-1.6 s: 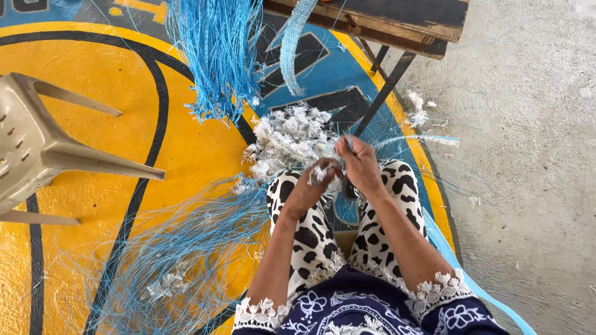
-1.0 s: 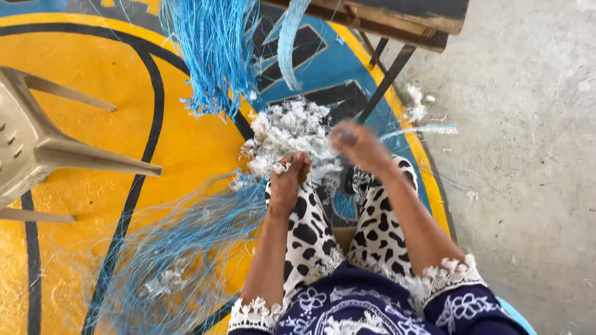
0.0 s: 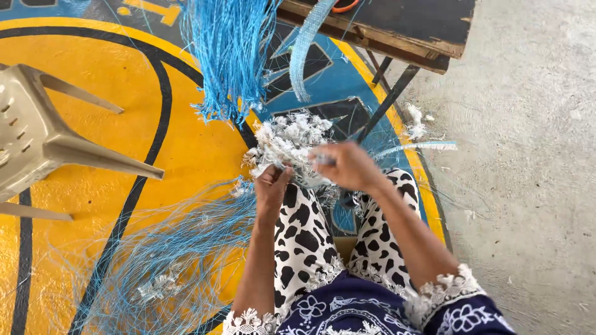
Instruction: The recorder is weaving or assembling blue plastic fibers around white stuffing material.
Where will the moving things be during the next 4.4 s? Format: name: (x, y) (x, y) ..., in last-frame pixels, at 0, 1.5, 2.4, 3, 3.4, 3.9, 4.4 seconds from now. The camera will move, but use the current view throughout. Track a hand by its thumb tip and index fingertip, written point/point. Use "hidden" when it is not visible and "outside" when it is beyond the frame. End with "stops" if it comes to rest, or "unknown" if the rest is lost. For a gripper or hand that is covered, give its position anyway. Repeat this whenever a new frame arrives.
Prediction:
small bunch of blue plastic strands: (325, 160) (349, 153) (361, 130) (310, 167) (310, 143) (342, 146) (313, 168)
frayed white and blue woven strip: (291, 171) (302, 179) (346, 234) (320, 235) stops
left hand: (290, 170)/(289, 176) (303, 165)/(302, 164) (337, 238)/(344, 219) (325, 178)/(325, 182) (229, 187)/(231, 183) (179, 216)/(176, 203) (322, 183)/(311, 170)
right hand: (316, 169)/(310, 157) (342, 167)/(335, 153) (347, 125)/(342, 140) (337, 77)/(332, 98) (441, 34)/(438, 53) (326, 135)/(322, 145) (290, 189)/(299, 155)

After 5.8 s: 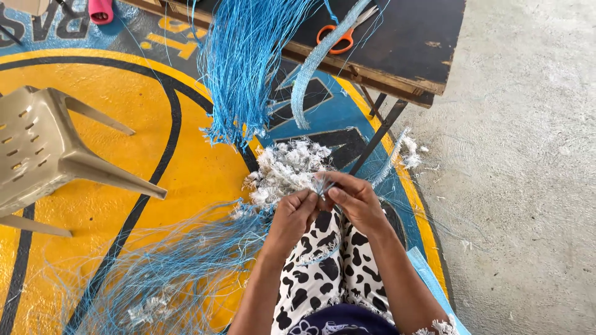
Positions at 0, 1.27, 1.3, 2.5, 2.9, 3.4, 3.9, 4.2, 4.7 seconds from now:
small bunch of blue plastic strands: (321, 187) (323, 173) (324, 170) (322, 216) (320, 212) (306, 194) (312, 203) (305, 211) (319, 208)
left hand: (313, 194)/(323, 206) (291, 183)/(292, 179) (292, 182)/(292, 178) (319, 226)/(323, 232) (319, 225)/(322, 228) (306, 198)/(304, 205) (310, 214)/(304, 225) (306, 213)/(298, 233) (307, 226)/(308, 226)
right hand: (334, 190)/(322, 173) (359, 185)/(357, 192) (362, 182)/(359, 189) (327, 221)/(326, 217) (322, 212)/(317, 206) (318, 204)/(309, 194) (315, 207)/(314, 208) (315, 214)/(314, 214) (327, 198)/(324, 197)

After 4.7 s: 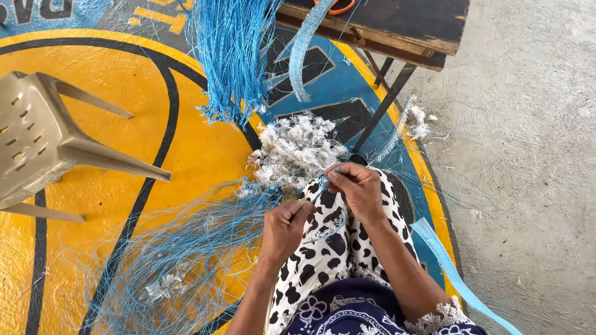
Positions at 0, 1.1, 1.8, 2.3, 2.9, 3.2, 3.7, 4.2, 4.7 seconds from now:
small bunch of blue plastic strands: (321, 186) (284, 210) (124, 221) hidden hidden hidden hidden hidden hidden
frayed white and blue woven strip: (327, 233) (327, 233) (327, 233) (327, 233) (326, 185) (327, 184) (334, 185) (328, 176) (305, 172)
left hand: (309, 205)/(311, 205) (288, 213)/(288, 230) outside/(12, 263) (208, 246)/(202, 229) (333, 193)/(329, 187) (329, 185)/(328, 183) (324, 180)/(326, 178) (321, 174)/(324, 176) (293, 168)/(296, 168)
right hand: (330, 176)/(327, 175) (293, 218)/(285, 211) (313, 159)/(308, 151) (284, 163)/(278, 154) (341, 197)/(343, 192) (337, 193)/(337, 188) (342, 193)/(343, 192) (347, 189)/(347, 194) (401, 147)/(390, 154)

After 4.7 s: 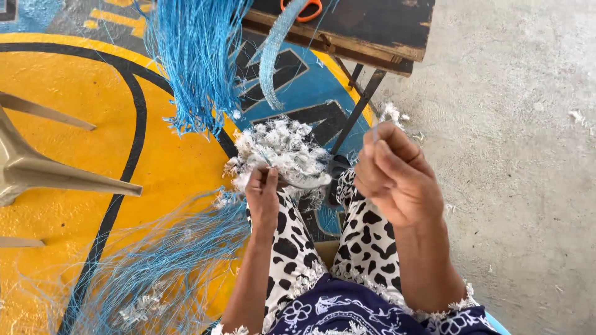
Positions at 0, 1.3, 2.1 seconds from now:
frayed white and blue woven strip: (284, 173) (270, 186) (280, 178)
left hand: (272, 169)/(274, 169) (252, 173)/(253, 176) (281, 177)/(282, 176)
right hand: (381, 148)/(371, 155) (343, 102)/(341, 109) (290, 183)/(291, 184)

